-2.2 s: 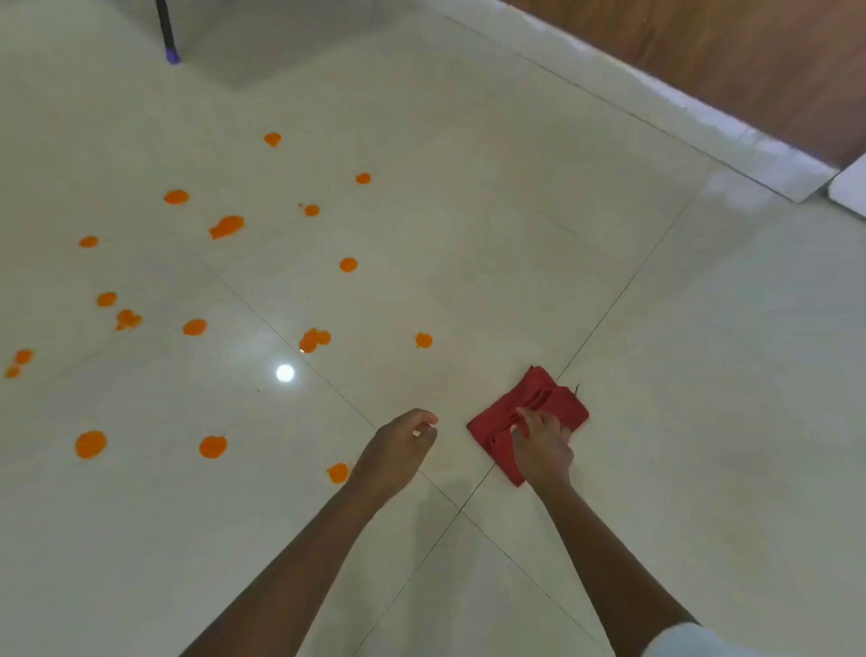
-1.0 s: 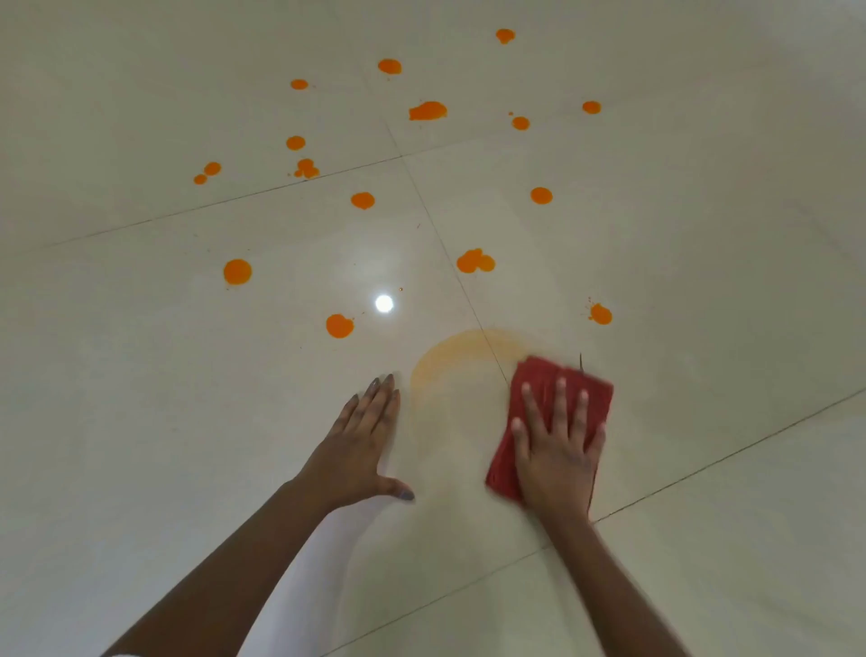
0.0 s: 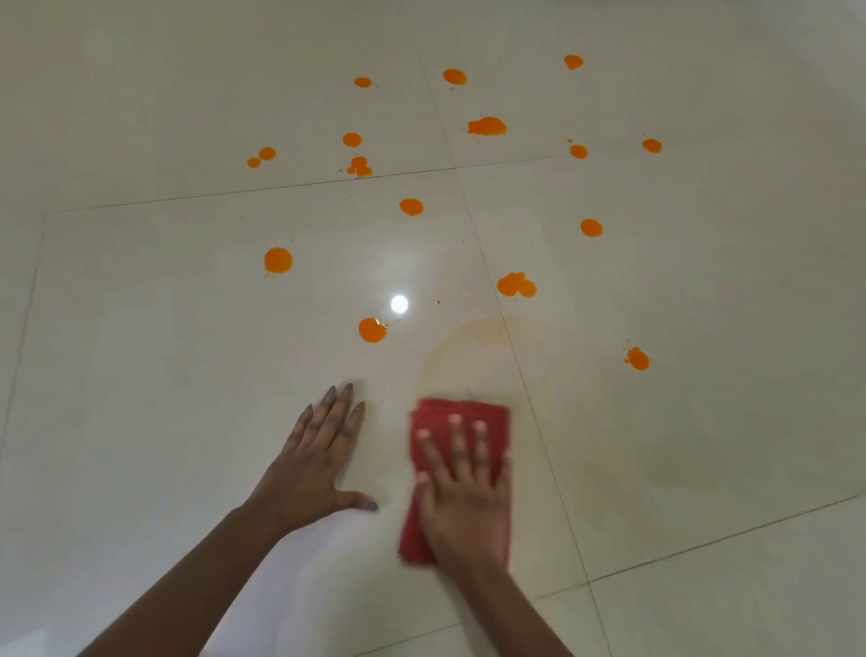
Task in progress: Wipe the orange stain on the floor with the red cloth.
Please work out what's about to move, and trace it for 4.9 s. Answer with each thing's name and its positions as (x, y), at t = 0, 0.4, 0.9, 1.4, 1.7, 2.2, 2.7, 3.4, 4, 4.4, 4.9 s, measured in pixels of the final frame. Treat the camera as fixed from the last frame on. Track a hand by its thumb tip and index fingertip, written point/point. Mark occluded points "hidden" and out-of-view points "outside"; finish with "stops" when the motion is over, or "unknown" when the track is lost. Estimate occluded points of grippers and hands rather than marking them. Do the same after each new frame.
red cloth: (457, 482) (467, 472) (474, 486) (373, 400) (347, 454) (285, 404) (263, 349) (332, 373) (432, 330) (431, 340) (379, 355)
left hand: (385, 497)/(359, 408) (357, 490)/(332, 412) (421, 512)/(404, 418) (316, 480)/(274, 400) (286, 484)/(235, 398) (245, 487)/(190, 409) (218, 483)/(153, 403) (305, 448)/(259, 368) (324, 444)/(279, 354) (320, 445)/(280, 357) (261, 399)/(294, 334)
right hand: (426, 477)/(431, 429) (438, 460)/(453, 418) (433, 477)/(440, 429) (346, 406)/(333, 375) (314, 465)/(304, 424) (247, 420)/(238, 386) (235, 355)/(223, 325) (299, 384)/(289, 351) (407, 323)/(414, 290) (402, 340)/(407, 308) (350, 355)/(336, 322)

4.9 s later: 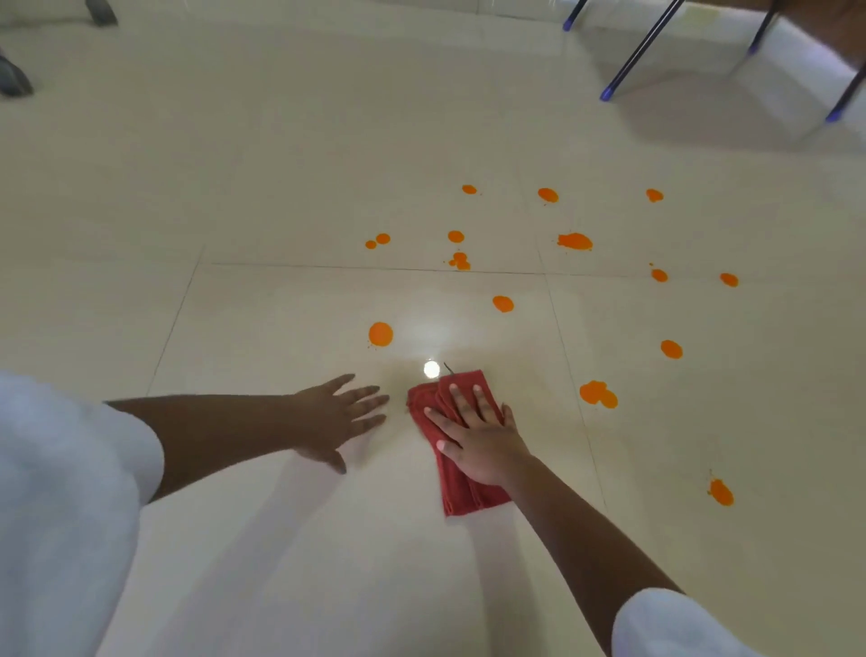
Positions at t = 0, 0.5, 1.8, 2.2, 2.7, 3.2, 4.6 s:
red cloth: (464, 442) (442, 443) (363, 343) (336, 339) (341, 304) (350, 358) (405, 413)
left hand: (351, 466)/(388, 407) (331, 448)/(334, 377) (327, 389)/(303, 326) (300, 365)/(273, 296) (301, 366)/(271, 298) (261, 356)/(225, 298) (357, 393)/(341, 319)
right hand: (437, 437)/(426, 402) (402, 436)/(400, 404) (320, 333)/(316, 308) (292, 334)/(285, 309) (302, 295)/(295, 273) (309, 357)/(307, 333) (369, 400)/(376, 368)

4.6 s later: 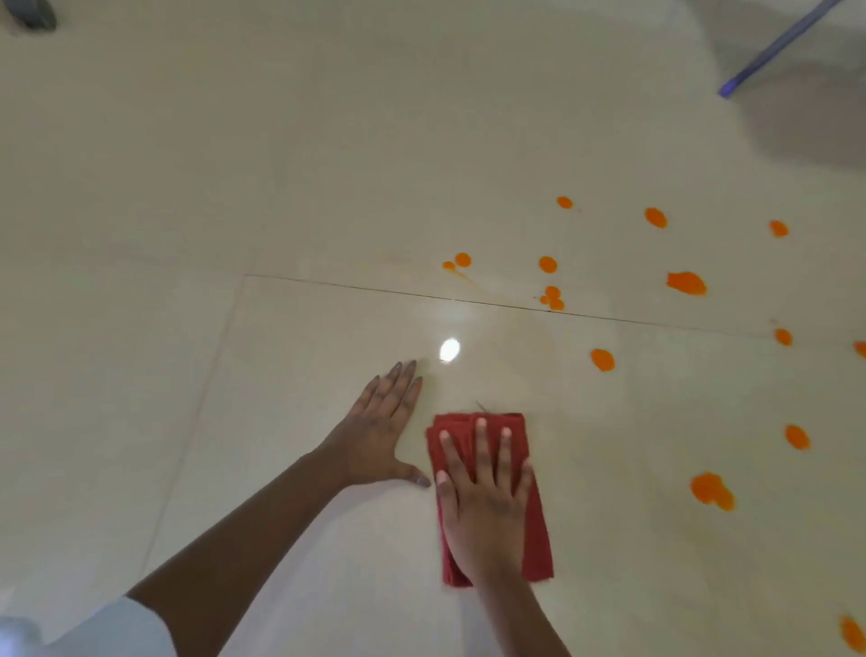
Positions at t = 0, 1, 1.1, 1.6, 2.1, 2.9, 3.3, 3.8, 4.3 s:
red cloth: (489, 499) (693, 575) (736, 544) (672, 517) (673, 455) (823, 554) outside outside outside
left hand: (439, 477)/(416, 370) (577, 549)/(582, 442) (579, 552)/(579, 440) (672, 557)/(604, 424) (615, 520)/(583, 430) (711, 547)/(688, 457) (715, 551)/(698, 463) (720, 572)/(706, 478) (794, 573)/(734, 453)
right hand: (445, 476)/(452, 432) (652, 540)/(653, 495) (700, 504)/(702, 466) (641, 496)/(628, 460) (641, 426)/(641, 392) (792, 513)/(800, 481) outside outside (811, 627)/(821, 591)

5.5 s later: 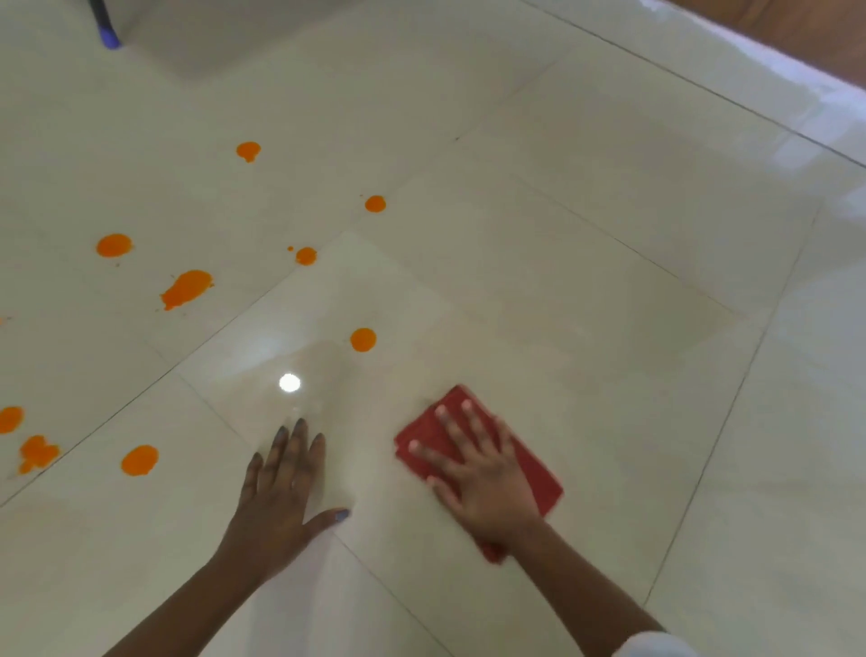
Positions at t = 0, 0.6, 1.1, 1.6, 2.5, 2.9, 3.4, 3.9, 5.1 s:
red cloth: (478, 471) (361, 526) (364, 479) (360, 490) (392, 311) (391, 314) (323, 316) (227, 446) (123, 468)
left hand: (347, 501)/(319, 438) (273, 542)/(242, 466) (271, 548)/(251, 488) (283, 495)/(264, 454) (296, 436)/(269, 359) (285, 429)/(244, 357) (265, 436)/(236, 377) (154, 504)/(104, 453) (69, 603)/outside
right hand: (434, 477)/(417, 438) (345, 468)/(328, 433) (342, 453)/(333, 440) (315, 484)/(317, 436) (353, 308)/(366, 280) (354, 315)/(362, 285) (284, 324)/(286, 295) (187, 475)/(162, 445) (73, 500)/(63, 458)

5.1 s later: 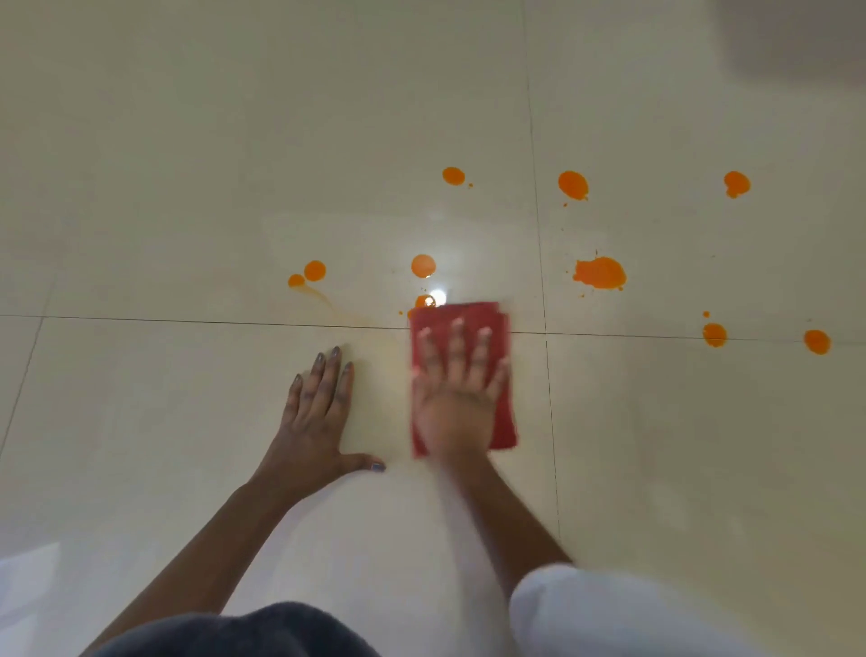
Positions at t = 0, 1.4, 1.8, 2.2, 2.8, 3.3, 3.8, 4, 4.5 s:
red cloth: (463, 378) (447, 292) (405, 311) (361, 345) (429, 290) (423, 304) (325, 302) (354, 421) (437, 444)
left hand: (390, 455)/(347, 368) (311, 388)/(249, 324) (290, 377)/(222, 318) (287, 376)/(220, 314) (276, 379)/(204, 306) (279, 406)/(225, 335) (263, 430)/(191, 358) (262, 430)/(194, 358) (302, 377)/(277, 329)
right hand: (422, 370)/(434, 331) (411, 278)/(416, 237) (374, 308)/(357, 276) (322, 355)/(296, 322) (393, 287)/(385, 253) (387, 298)/(376, 263) (283, 301)/(271, 267) (320, 432)/(294, 399) (392, 461)/(386, 413)

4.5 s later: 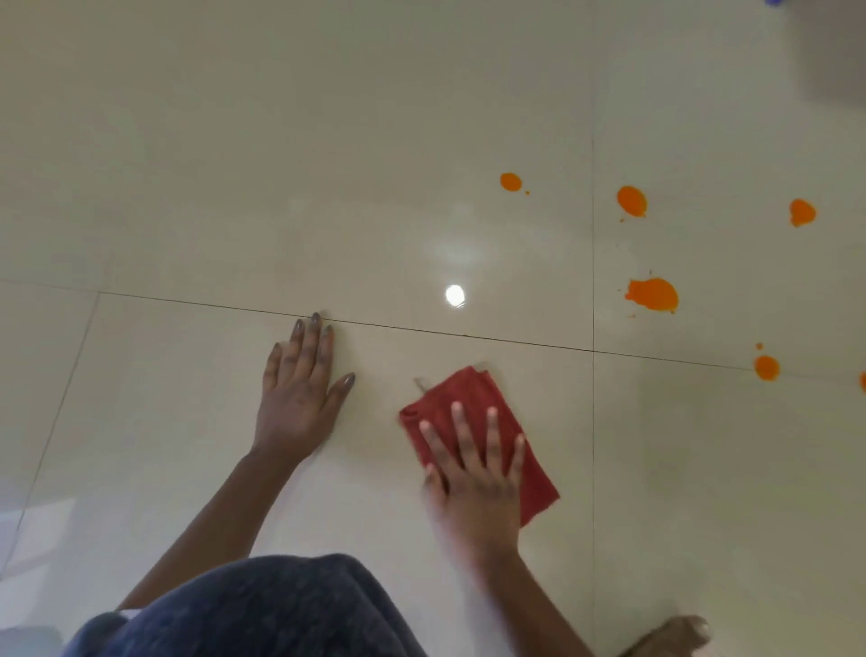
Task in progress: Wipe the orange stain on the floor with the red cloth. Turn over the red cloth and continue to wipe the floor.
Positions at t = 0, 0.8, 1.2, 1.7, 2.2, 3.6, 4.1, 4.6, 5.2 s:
red cloth: (478, 454) (556, 299) (556, 267) (504, 317) (518, 315) (510, 269) (494, 233) (517, 174) (525, 142)
left hand: (349, 374)/(327, 324) (450, 321)/(417, 266) (450, 316)/(420, 266) (447, 301)/(428, 260) (509, 310)/(514, 321) (521, 223)/(522, 221) (509, 173)/(513, 169) (408, 245)/(396, 234) (469, 128)/(488, 91)
right hand: (432, 466)/(429, 417) (514, 300)/(514, 264) (517, 264)/(515, 227) (550, 303)/(551, 288) (561, 303)/(555, 288) (557, 218)/(484, 256) (526, 206)/(480, 204) (534, 128)/(518, 122) (593, 142)/(596, 138)

